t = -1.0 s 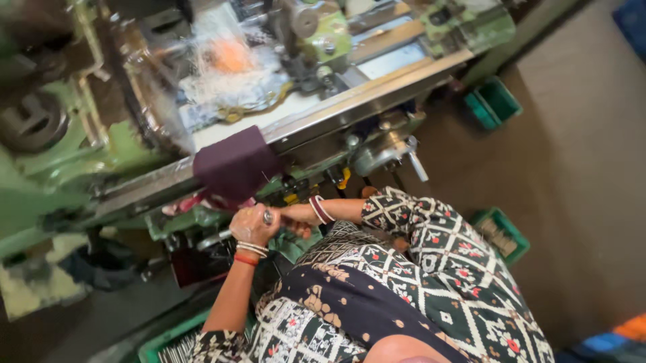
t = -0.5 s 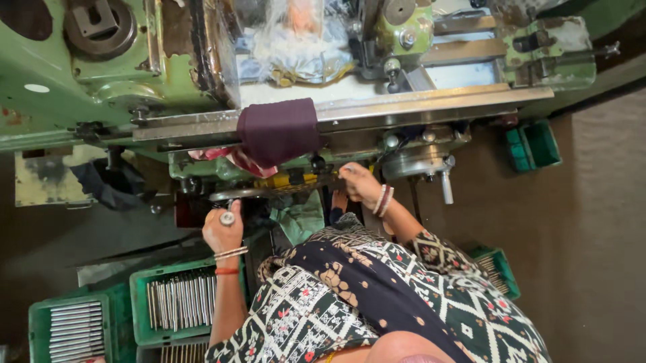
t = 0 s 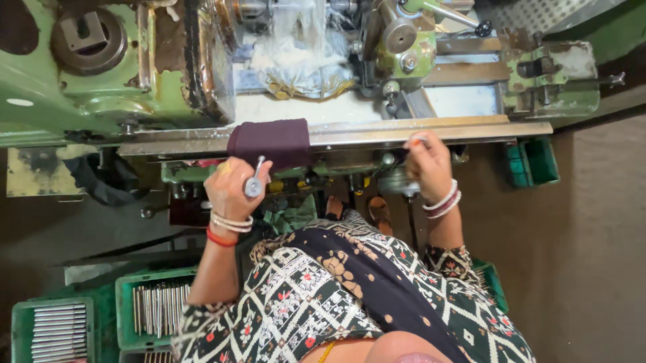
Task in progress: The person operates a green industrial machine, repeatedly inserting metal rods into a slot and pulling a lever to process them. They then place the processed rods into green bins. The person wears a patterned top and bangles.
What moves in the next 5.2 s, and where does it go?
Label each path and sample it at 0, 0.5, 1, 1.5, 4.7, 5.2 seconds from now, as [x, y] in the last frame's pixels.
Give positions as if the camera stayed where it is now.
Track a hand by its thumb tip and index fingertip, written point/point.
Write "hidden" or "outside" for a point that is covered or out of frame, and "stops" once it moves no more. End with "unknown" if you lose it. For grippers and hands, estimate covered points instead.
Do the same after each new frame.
metal rod with clamp collar: [253, 187] [307, 22] [309, 14] [305, 9] hidden hidden
left hand: [270, 163]/[251, 181] outside outside outside unknown
right hand: [413, 144]/[411, 148] outside [476, 18]/[477, 16] [475, 22]/[475, 18] [475, 28]/[475, 29] [475, 43]/[474, 25]

